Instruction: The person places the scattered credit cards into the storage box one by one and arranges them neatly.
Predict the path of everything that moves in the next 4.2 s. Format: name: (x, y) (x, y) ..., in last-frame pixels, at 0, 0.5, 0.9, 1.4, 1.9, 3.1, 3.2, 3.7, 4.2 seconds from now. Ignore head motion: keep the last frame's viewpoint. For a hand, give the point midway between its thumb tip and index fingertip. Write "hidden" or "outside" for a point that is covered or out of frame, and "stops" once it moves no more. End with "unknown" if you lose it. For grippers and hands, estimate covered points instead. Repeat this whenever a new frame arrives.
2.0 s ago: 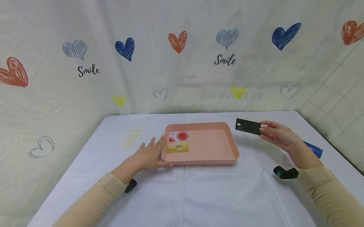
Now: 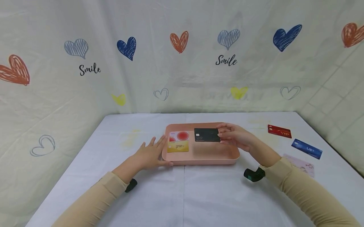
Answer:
black credit card: (207, 135) (199, 138) (192, 143) (185, 147) (182, 152) (180, 154) stops
right hand: (223, 131) (213, 135) (206, 139) (199, 143) (196, 146) (193, 153) stops

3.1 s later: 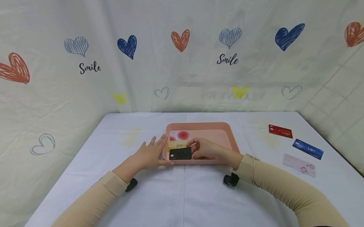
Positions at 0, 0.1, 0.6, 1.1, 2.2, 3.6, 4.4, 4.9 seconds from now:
right hand: (193, 153) (194, 153) (194, 154) (195, 155) (195, 155) (209, 139) (234, 123) (249, 118)

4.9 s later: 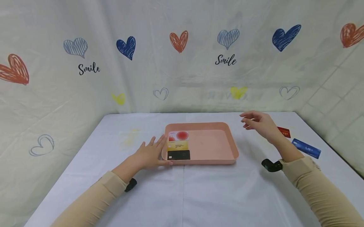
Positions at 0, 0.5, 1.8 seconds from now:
right hand: (247, 117) (260, 116) (282, 120)

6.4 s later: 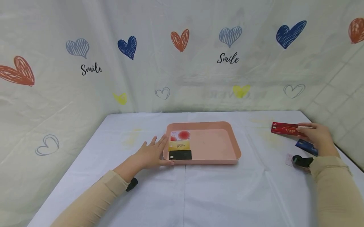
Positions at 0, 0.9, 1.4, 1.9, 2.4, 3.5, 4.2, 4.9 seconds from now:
red VIP card: hidden hidden hidden (271, 118) (261, 117) (235, 126) (219, 128) (208, 129)

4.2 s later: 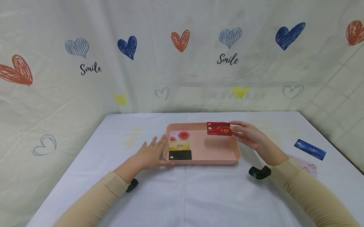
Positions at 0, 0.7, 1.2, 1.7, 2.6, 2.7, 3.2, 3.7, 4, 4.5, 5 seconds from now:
red VIP card: (219, 129) (207, 129) (203, 128) (199, 130) (202, 132) stops
right hand: (235, 125) (222, 124) (217, 123) (214, 126) (215, 126) (215, 127) (215, 129) (213, 132) stops

